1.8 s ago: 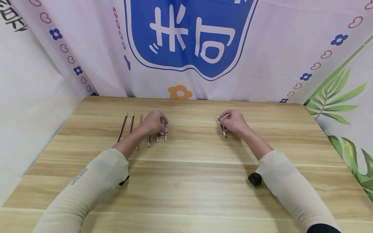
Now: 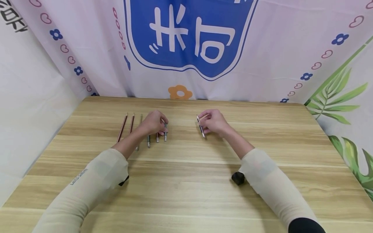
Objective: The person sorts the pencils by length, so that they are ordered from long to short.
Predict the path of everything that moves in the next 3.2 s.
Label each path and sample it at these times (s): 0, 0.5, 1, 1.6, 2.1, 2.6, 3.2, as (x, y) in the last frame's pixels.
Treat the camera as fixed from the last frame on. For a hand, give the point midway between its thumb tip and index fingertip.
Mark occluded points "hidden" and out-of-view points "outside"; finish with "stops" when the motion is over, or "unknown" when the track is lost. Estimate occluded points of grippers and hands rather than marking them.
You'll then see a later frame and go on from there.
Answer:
short dark pencil: (201, 127) (194, 129) (187, 129) (178, 130) (174, 130) stops
right hand: (194, 121) (187, 123) (179, 124) (171, 124) (168, 124) stops

